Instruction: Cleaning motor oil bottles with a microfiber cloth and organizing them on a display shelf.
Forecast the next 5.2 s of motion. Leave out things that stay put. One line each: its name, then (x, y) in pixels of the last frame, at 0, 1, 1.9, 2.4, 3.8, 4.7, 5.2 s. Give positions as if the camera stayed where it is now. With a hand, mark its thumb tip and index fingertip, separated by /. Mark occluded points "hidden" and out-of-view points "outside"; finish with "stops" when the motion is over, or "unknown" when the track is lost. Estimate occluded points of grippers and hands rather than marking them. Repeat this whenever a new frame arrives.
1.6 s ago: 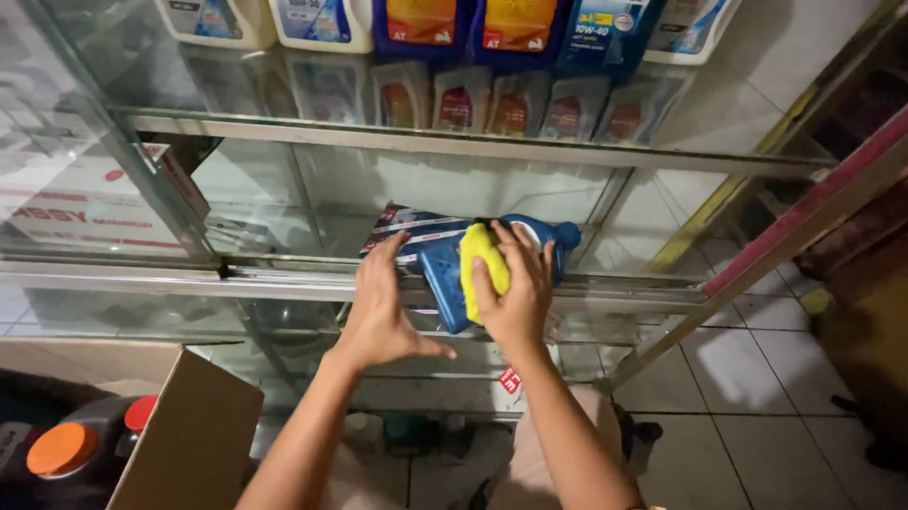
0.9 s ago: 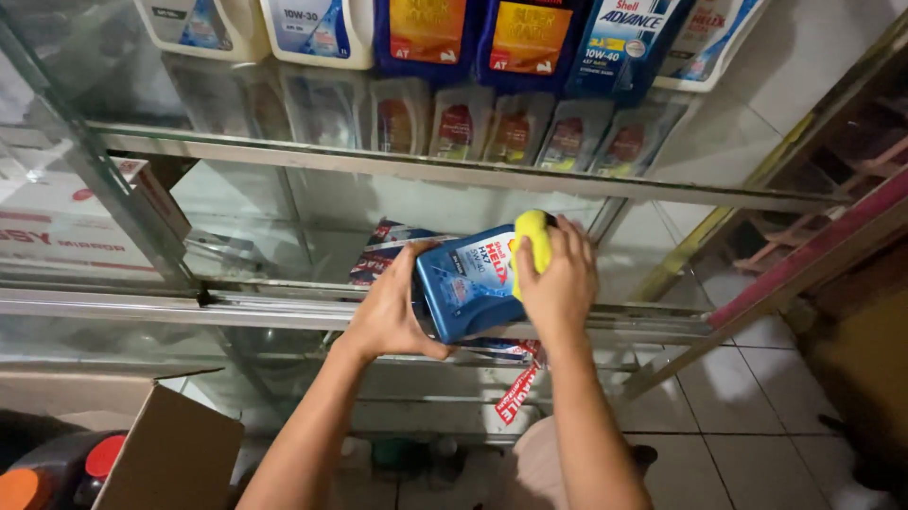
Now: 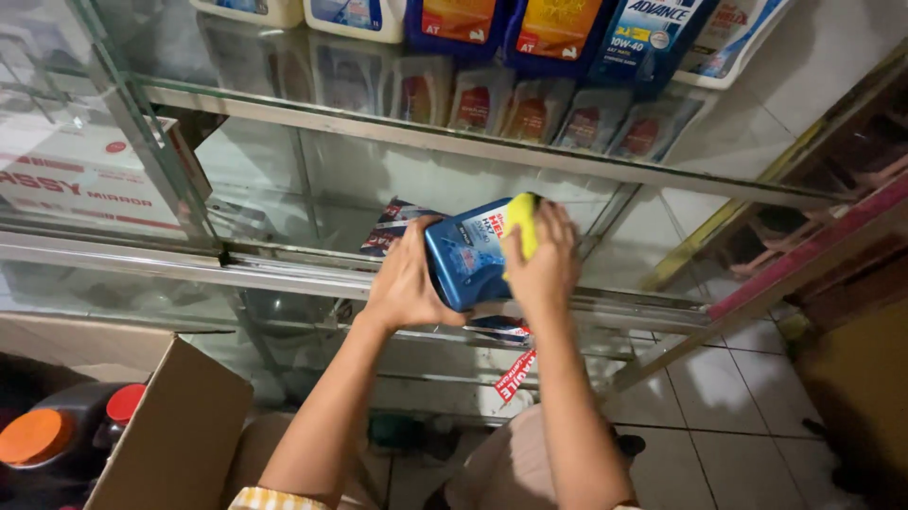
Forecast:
blue Shell Helix oil bottle: (490, 252) (502, 245) (494, 254) (480, 239) (490, 252) (490, 252) (464, 213)
yellow microfiber cloth: (522, 227) (452, 284) (497, 286) (501, 249) (516, 204) (552, 209) (446, 309)
left hand: (468, 318)/(440, 218) (469, 310)/(440, 231) (457, 314)/(441, 232) (471, 219)/(454, 223) (468, 253)/(468, 224) (460, 259)/(466, 227) (424, 212)/(439, 228)
right hand: (513, 228)/(531, 209) (441, 287)/(445, 249) (474, 294)/(481, 267) (487, 254)/(487, 237) (503, 212)/(512, 198) (549, 177)/(545, 189) (456, 308)/(464, 294)

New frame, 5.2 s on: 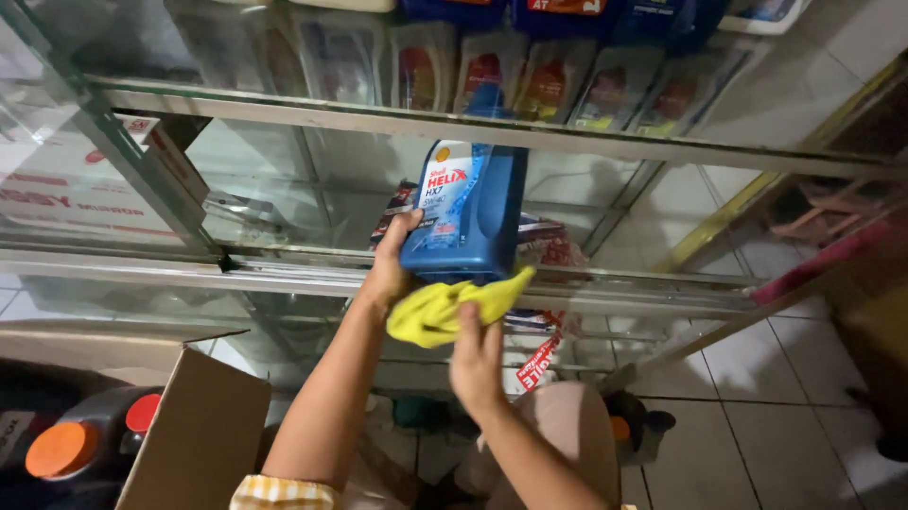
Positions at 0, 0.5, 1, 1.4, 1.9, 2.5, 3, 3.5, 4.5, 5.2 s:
blue Shell Helix oil bottle: (468, 201) (501, 239) (497, 251) (499, 250) (501, 249) (503, 231) (506, 236) (507, 242) (511, 271) (499, 254)
yellow microfiber cloth: (451, 307) (569, 220) (498, 217) (477, 202) (493, 231) (502, 298) (718, 280) (513, 231) (565, 321) (602, 345)
left hand: (424, 204)/(442, 218) (475, 251)/(481, 230) (476, 254)/(470, 216) (476, 250)/(472, 242) (478, 240)/(469, 219) (484, 238)/(469, 210) (468, 254)/(460, 197) (481, 255)/(473, 202) (476, 300)/(464, 221) (468, 332)/(450, 269)
right hand: (462, 308)/(471, 289) (568, 197)/(588, 192) (486, 229)/(494, 198) (458, 214)/(476, 192) (482, 241)/(486, 203) (479, 315)/(459, 290) (776, 303)/(805, 269) (483, 253)/(505, 206) (532, 320)/(555, 304) (586, 347)/(602, 309)

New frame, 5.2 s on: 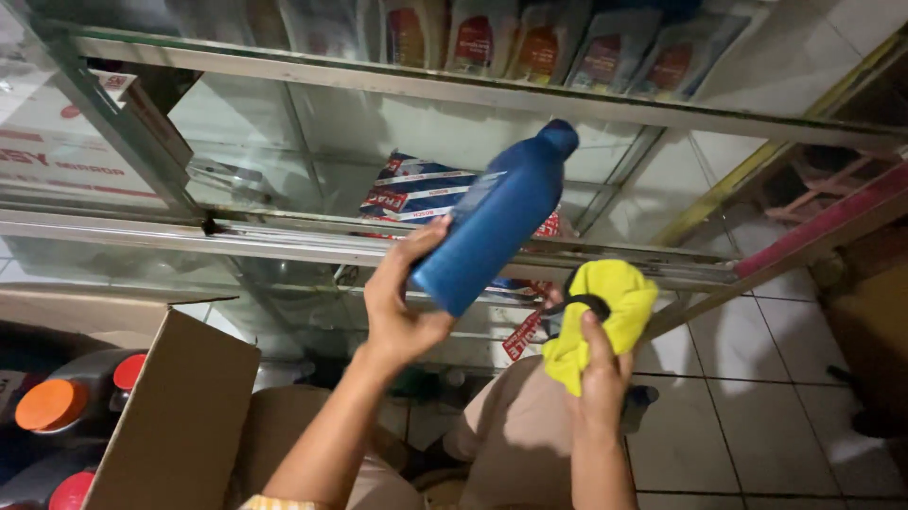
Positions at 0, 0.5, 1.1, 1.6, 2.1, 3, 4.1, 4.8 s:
blue Shell Helix oil bottle: (494, 221) (514, 220) (523, 207) (513, 228) (512, 236) (510, 209) (509, 219) (509, 222)
yellow microfiber cloth: (597, 317) (640, 192) (467, 223) (556, 175) (534, 186) (460, 212) (555, 156) (586, 179)
left hand: (460, 300)/(443, 235) (480, 274)/(475, 207) (487, 258)/(468, 222) (484, 267)/(478, 218) (485, 264)/(485, 226) (496, 280)/(444, 175) (498, 294)/(453, 210) (493, 294)/(450, 205)
right hand: (580, 319)/(599, 281) (607, 189)/(667, 166) (463, 231)/(472, 201) (557, 159)/(558, 182) (526, 189)/(543, 189) (448, 225)/(461, 198) (562, 128)/(560, 151) (574, 151)/(585, 176)

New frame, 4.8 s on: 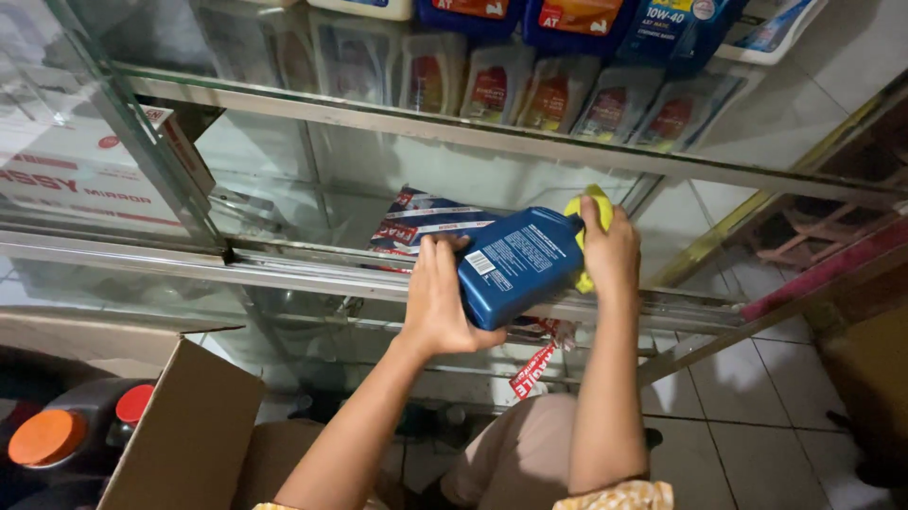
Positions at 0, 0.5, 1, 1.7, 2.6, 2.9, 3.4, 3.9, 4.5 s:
blue Shell Helix oil bottle: (521, 264) (512, 248) (502, 257) (504, 259) (513, 277) (516, 314) (499, 276) (490, 289) (497, 288)
yellow microfiber cloth: (592, 224) (476, 259) (483, 223) (481, 231) (571, 265) (584, 258) (434, 347) (515, 265) (518, 279)
left hand: (505, 332)/(465, 246) (504, 323)/(459, 247) (500, 328)/(442, 216) (504, 334)/(429, 218) (512, 326)/(458, 258) (457, 311)/(474, 313) (426, 311)/(494, 315) (428, 322)/(495, 309) (436, 329)/(504, 317)
right hand: (582, 198)/(590, 220) (459, 269)/(473, 250) (471, 238)/(485, 210) (484, 240)/(491, 219) (586, 269)/(591, 248) (597, 266)/(592, 235) (427, 383)/(414, 339) (502, 274)/(511, 245) (504, 292)/(512, 254)

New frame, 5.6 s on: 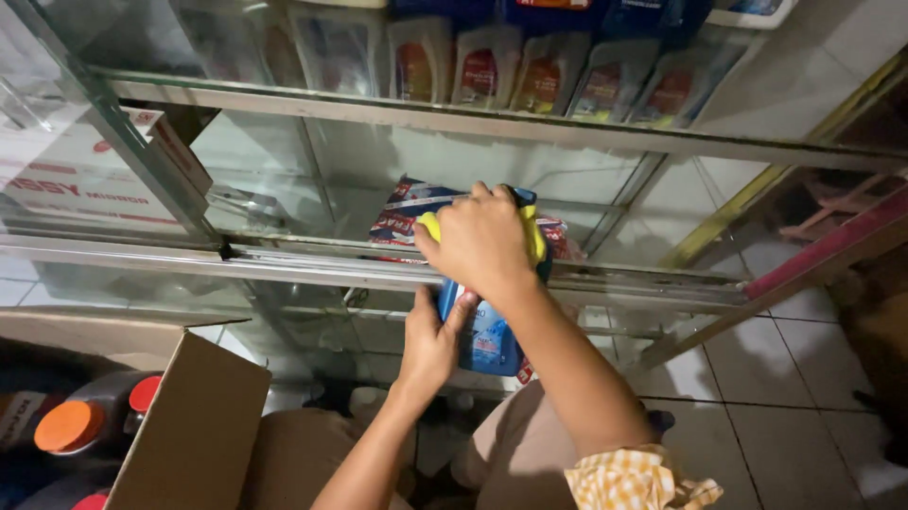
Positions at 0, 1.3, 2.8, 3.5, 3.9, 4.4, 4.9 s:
blue Shell Helix oil bottle: (490, 288) (500, 295) (489, 282) (476, 271) stops
yellow microfiber cloth: (497, 229) (542, 192) (496, 383) (507, 267) (481, 264) (476, 224) (482, 259)
left hand: (471, 297)/(450, 299) (486, 301)/(452, 307) (454, 276)/(481, 296) (467, 274)/(469, 305) (462, 280)/(460, 315) stops
right hand: (419, 226)/(451, 226) (524, 182)/(541, 203) (483, 393)/(498, 371) (485, 265)/(494, 242) (469, 271)/(481, 255) (463, 239)/(474, 219) (476, 272)/(485, 241)

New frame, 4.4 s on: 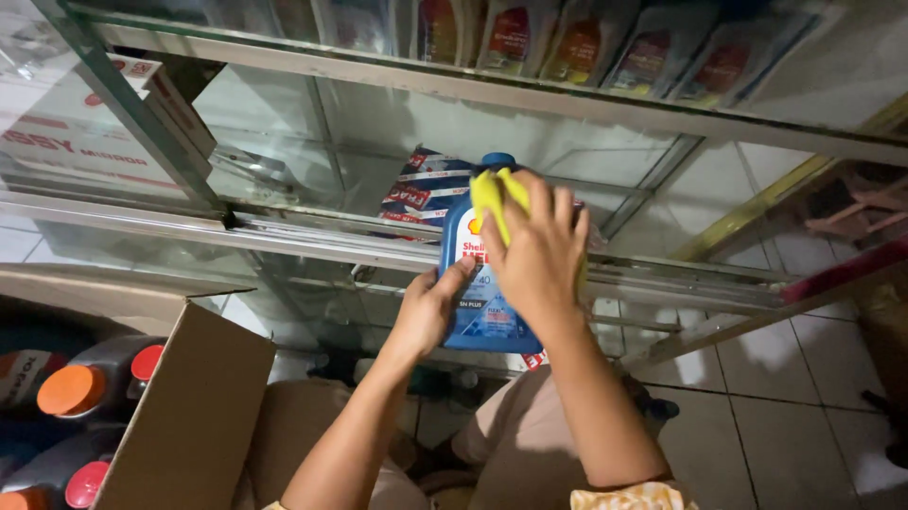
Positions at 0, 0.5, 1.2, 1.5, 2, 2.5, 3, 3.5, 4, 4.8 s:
blue Shell Helix oil bottle: (492, 259) (493, 261) (499, 244) (496, 249) (497, 249) (501, 244) (506, 244) (495, 243) (507, 258) (512, 262)
yellow microfiber cloth: (498, 203) (502, 243) (478, 296) (523, 225) (498, 190) (489, 253) (484, 336) (532, 320) (556, 189) (556, 169)
left hand: (476, 263)/(470, 299) (476, 267)/(467, 296) (486, 338)/(468, 302) (490, 339)/(476, 294) (492, 344)/(476, 290) (464, 277)/(470, 282) (458, 266)/(473, 292) (503, 311)/(484, 293) (506, 314)/(488, 297) (510, 314)/(493, 303)
right hand: (483, 219)/(496, 197) (494, 257)/(506, 223) (467, 326)/(461, 292) (500, 246)/(511, 209) (475, 212)/(481, 176) (480, 269)/(474, 234) (454, 347)/(468, 321) (518, 317)/(525, 294) (538, 158)/(547, 151) (555, 121)/(543, 114)

